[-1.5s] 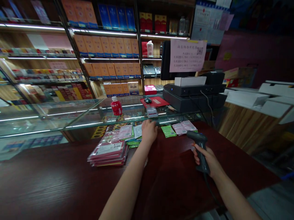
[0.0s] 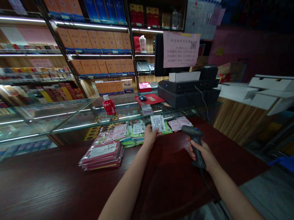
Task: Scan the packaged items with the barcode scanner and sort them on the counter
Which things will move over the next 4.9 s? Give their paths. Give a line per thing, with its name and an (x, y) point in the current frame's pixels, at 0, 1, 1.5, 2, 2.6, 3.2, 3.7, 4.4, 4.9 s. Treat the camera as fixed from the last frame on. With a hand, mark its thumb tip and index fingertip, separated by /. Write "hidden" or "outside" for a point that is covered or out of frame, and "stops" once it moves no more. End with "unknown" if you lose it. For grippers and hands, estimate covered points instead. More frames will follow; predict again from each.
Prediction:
handheld barcode scanner: (196, 145) (192, 148) (196, 145) (197, 145) (196, 145) (196, 147) (196, 146) (196, 145) (191, 150)
white sachet: (158, 123) (160, 126) (159, 126) (165, 127) stops
white sachet: (138, 128) (138, 128) (138, 128) (138, 128) (138, 128) (138, 128) (139, 127) (151, 123) (156, 126)
left hand: (158, 128)/(155, 127) (160, 132)/(158, 131) (161, 129)/(159, 130) (163, 133)/(162, 133) (164, 134)/(166, 131) (143, 129)/(134, 130) (140, 130)/(131, 128) (151, 124)/(146, 122) (153, 126)/(151, 124)

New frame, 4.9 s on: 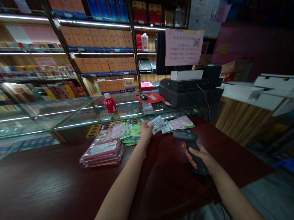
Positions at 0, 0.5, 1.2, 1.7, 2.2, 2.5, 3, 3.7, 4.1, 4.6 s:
handheld barcode scanner: (192, 150) (192, 150) (207, 141) (207, 141) (206, 141) (204, 142) (200, 143) (197, 130) (198, 133) (193, 138)
white sachet: (157, 125) (156, 124) (168, 126) (176, 121) (176, 124) stops
green sachet: (136, 130) (136, 130) (136, 130) (136, 130) (136, 130) (136, 130) (136, 130) (141, 123) (151, 122) (158, 121)
left hand: (154, 124)/(152, 123) (153, 125)/(151, 123) (168, 128)/(164, 127) (176, 123)/(174, 123) (175, 127)/(170, 128) (160, 127)/(160, 129) (144, 130)/(137, 127) (143, 130)/(135, 118) (151, 123)/(151, 123) (160, 122)/(156, 121)
right hand: (188, 148)/(184, 146) (188, 147)/(184, 146) (205, 135)/(200, 136) (204, 134)/(201, 135) (203, 135)/(200, 135) (201, 136)/(198, 136) (198, 136)/(193, 136) (193, 127)/(192, 126) (195, 130)/(191, 128) (187, 137)/(185, 135)

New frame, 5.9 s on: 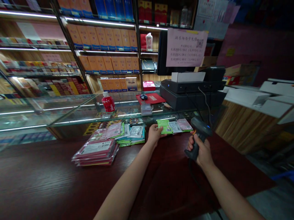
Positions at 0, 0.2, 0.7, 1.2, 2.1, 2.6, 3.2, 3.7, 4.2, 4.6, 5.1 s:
handheld barcode scanner: (198, 137) (196, 137) (199, 136) (198, 136) (197, 139) (198, 139) (196, 138) (186, 146) (182, 149) (182, 149) (195, 140)
green sachet: (164, 126) (171, 126) (174, 125) stops
white sachet: (136, 131) (136, 131) (136, 131) (136, 131) (136, 131) (138, 126) (143, 124) (152, 126) (150, 128) (150, 129) (158, 130)
left hand: (164, 126)/(160, 126) (173, 129)/(168, 125) (174, 131)/(172, 126) (173, 131)/(172, 127) (142, 132)/(137, 130) (143, 133)/(135, 118) (145, 122)/(142, 121) (152, 129)/(151, 126) (150, 129)/(150, 126) (149, 130)/(150, 126) (157, 130)/(154, 130)
right hand: (194, 135)/(193, 133) (192, 133)/(192, 133) (195, 132)/(195, 133) (194, 132)/(194, 132) (192, 135)/(193, 134) (193, 134)/(193, 134) (193, 135)/(190, 132) (180, 147)/(178, 144) (176, 154)/(176, 151) (177, 154)/(176, 152) (191, 136)/(189, 136)

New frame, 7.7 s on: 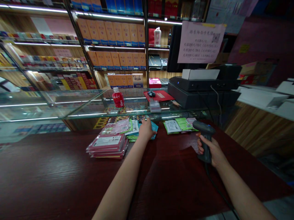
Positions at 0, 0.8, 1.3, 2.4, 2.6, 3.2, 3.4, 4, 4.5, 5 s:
handheld barcode scanner: (205, 140) (198, 144) (198, 145) (211, 137) (211, 137) (210, 138) stops
blue sachet: (153, 127) (159, 118) (157, 118) (175, 123) stops
white sachet: hidden hidden hidden (147, 131) (147, 131) (147, 131) (148, 130) (151, 129) (152, 129) (154, 130)
left hand: (156, 134)/(150, 120) (161, 122)/(158, 120) (158, 123)/(156, 120) (173, 124)/(167, 124) (171, 126)/(168, 125) (167, 125)/(167, 124) (157, 126)/(158, 126) (153, 132)/(149, 131) (155, 132)/(149, 129) (155, 130)/(152, 129)
right hand: (200, 136)/(198, 135) (193, 144)/(189, 139) (193, 146)/(190, 144) (208, 132)/(204, 133) (209, 132)/(205, 133) (206, 133)/(202, 133) stops

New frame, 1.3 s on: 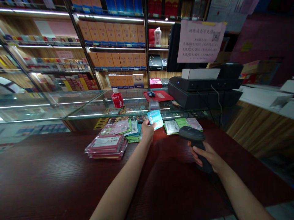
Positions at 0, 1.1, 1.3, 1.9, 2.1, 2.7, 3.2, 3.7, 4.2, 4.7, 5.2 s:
handheld barcode scanner: (197, 146) (211, 138) (211, 138) (209, 139) (209, 139) (208, 141) (208, 141) (208, 140) (205, 142) (194, 150) (195, 150)
blue sachet: (155, 119) (173, 124) stops
white sachet: hidden (146, 131) (146, 131) (146, 131) (147, 131) (150, 129) (151, 130) (153, 130) (160, 125) stops
left hand: (157, 123)/(155, 121) (173, 125)/(167, 125) (170, 127)/(168, 126) (167, 126)/(166, 125) (157, 127)/(157, 126) (152, 133)/(149, 131) (154, 133)/(148, 130) (155, 130)/(152, 129) (159, 127)/(157, 127) (156, 127)/(157, 125) (157, 128)/(157, 127)
right hand: (192, 147)/(189, 145) (208, 133)/(204, 134) (209, 133)/(205, 134) (206, 134)/(202, 134) (205, 134)/(202, 134) (204, 135)/(201, 135) (204, 135)/(200, 135) (205, 135)/(201, 134) (202, 139)/(195, 136) (189, 154)/(187, 150) (190, 154)/(188, 151)

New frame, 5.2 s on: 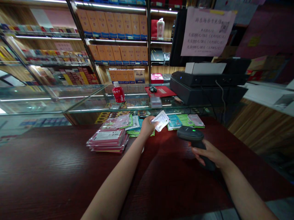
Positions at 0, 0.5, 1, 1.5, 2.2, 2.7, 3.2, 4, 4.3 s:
handheld barcode scanner: (196, 145) (210, 136) (215, 134) (217, 133) (217, 133) (216, 135) (214, 135) (214, 135) (208, 138)
white sachet: (161, 120) (164, 122) (180, 122) (184, 117) (185, 120) stops
green sachet: hidden hidden (148, 128) (148, 128) (148, 128) (152, 127) (155, 127) (160, 124) (161, 118)
left hand: (158, 123)/(158, 123) (163, 124)/(162, 123) (180, 125)/(178, 124) (183, 119)/(180, 120) (184, 122)/(183, 120) (157, 124)/(157, 124) (153, 128)/(152, 127) (159, 127)/(156, 118) (161, 125)/(158, 119)
right hand: (192, 149)/(189, 146) (205, 132)/(202, 132) (213, 128)/(210, 129) (214, 126)/(212, 128) (214, 126)/(211, 128) (212, 129)/(209, 129) (211, 130)/(209, 130) (211, 130)/(208, 129) (205, 134)/(200, 132)

